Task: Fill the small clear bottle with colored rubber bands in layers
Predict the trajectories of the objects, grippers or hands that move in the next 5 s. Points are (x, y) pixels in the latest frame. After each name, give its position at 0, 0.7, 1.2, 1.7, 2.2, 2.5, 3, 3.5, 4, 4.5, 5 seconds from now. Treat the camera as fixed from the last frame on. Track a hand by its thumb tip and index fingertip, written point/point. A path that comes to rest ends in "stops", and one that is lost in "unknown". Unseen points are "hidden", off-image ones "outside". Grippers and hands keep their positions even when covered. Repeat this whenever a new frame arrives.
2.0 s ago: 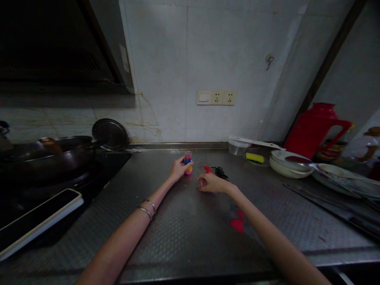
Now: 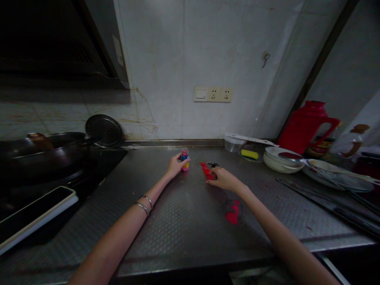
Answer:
bunch of red rubber bands: hidden (210, 178) (210, 178) (210, 171) (192, 147) (186, 148) (185, 150) (186, 150) (185, 152) hidden hidden
right hand: (209, 182)/(211, 177) (212, 180)/(211, 176) (211, 179)/(211, 179) (211, 173)/(210, 173) (194, 148)/(193, 149) (189, 148)/(188, 150) (186, 150)/(184, 150) (184, 142)/(185, 146) (184, 141)/(184, 147) (179, 141)/(182, 146) (211, 168)/(209, 166)

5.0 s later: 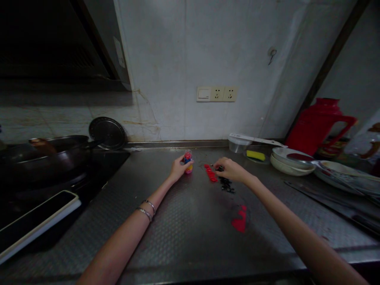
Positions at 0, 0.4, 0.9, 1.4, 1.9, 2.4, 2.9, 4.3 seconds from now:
bunch of red rubber bands: (214, 179) (214, 178) (211, 174) (212, 172) (204, 154) (188, 149) (188, 152) (188, 157)
right hand: (216, 171)/(213, 169) (217, 180)/(213, 176) (213, 176)/(212, 175) (213, 174)/(213, 175) (205, 156)/(204, 157) (191, 150)/(190, 152) (192, 152)/(189, 153) (193, 145)/(196, 150)

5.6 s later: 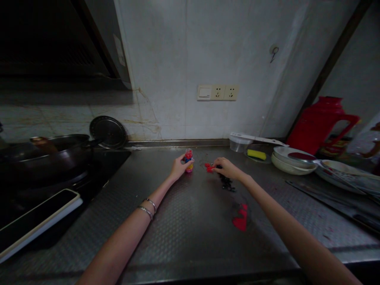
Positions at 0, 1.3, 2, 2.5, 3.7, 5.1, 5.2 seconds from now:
bunch of red rubber bands: (211, 169) (189, 149) (188, 151) (188, 155) hidden hidden hidden
bunch of red rubber bands: (208, 166) (208, 166) (208, 166) (208, 166) (208, 167) (197, 147) (191, 146)
right hand: (212, 169)/(212, 170) (191, 151)/(189, 150) (182, 142)/(191, 150) (183, 141)/(191, 150) (209, 171)/(208, 166) (198, 149)/(197, 151) (193, 148)/(192, 148)

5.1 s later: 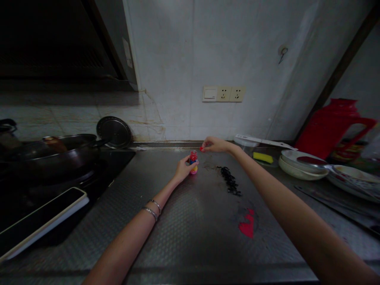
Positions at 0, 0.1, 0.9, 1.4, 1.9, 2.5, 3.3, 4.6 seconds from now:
bunch of red rubber bands: (202, 149) (196, 147) (193, 156) stops
bunch of black rubber bands: (235, 191) (235, 191) (235, 191) (235, 191) (235, 191) (235, 190) (232, 183) (216, 156)
right hand: (203, 151)/(202, 152) (198, 149)/(197, 149) (190, 150)/(194, 155) (204, 148)/(204, 151) (241, 195)/(236, 189) (240, 194)/(239, 192) (234, 186)/(232, 182) (216, 157)/(217, 158)

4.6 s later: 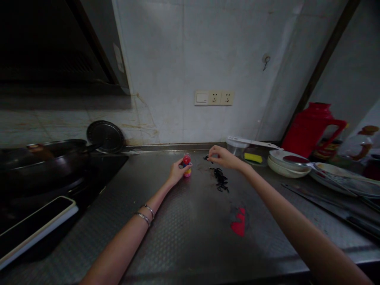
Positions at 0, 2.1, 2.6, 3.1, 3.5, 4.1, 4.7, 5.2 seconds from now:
bunch of black rubber bands: (208, 158) hidden (186, 156) (186, 156) (186, 156) (186, 156) (186, 156) hidden
black rubber band: hidden hidden (179, 189) (179, 189) (179, 189) (177, 190) (182, 180) (186, 155)

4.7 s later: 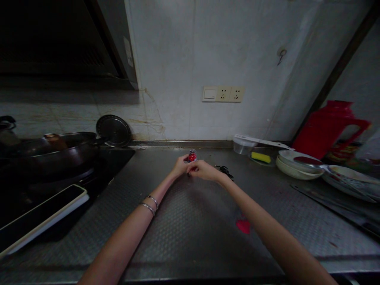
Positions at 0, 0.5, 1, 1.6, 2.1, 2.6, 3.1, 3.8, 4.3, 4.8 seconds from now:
black rubber band: (189, 175) (193, 151) (194, 150) (194, 150) (194, 150) (194, 150) (194, 150) hidden hidden hidden
bunch of black rubber bands: (228, 183) (228, 183) (228, 183) (228, 179) (227, 176) (226, 173) (224, 167) (192, 151) (192, 153) (191, 155)
right hand: (193, 172)/(187, 175) (196, 149)/(190, 149) (222, 171)/(221, 171) (230, 185)/(229, 181) (229, 180)/(228, 177) (230, 178)/(228, 178) (226, 166)/(226, 166) (193, 150)/(193, 149) (190, 149)/(192, 153) (188, 146)/(191, 154)

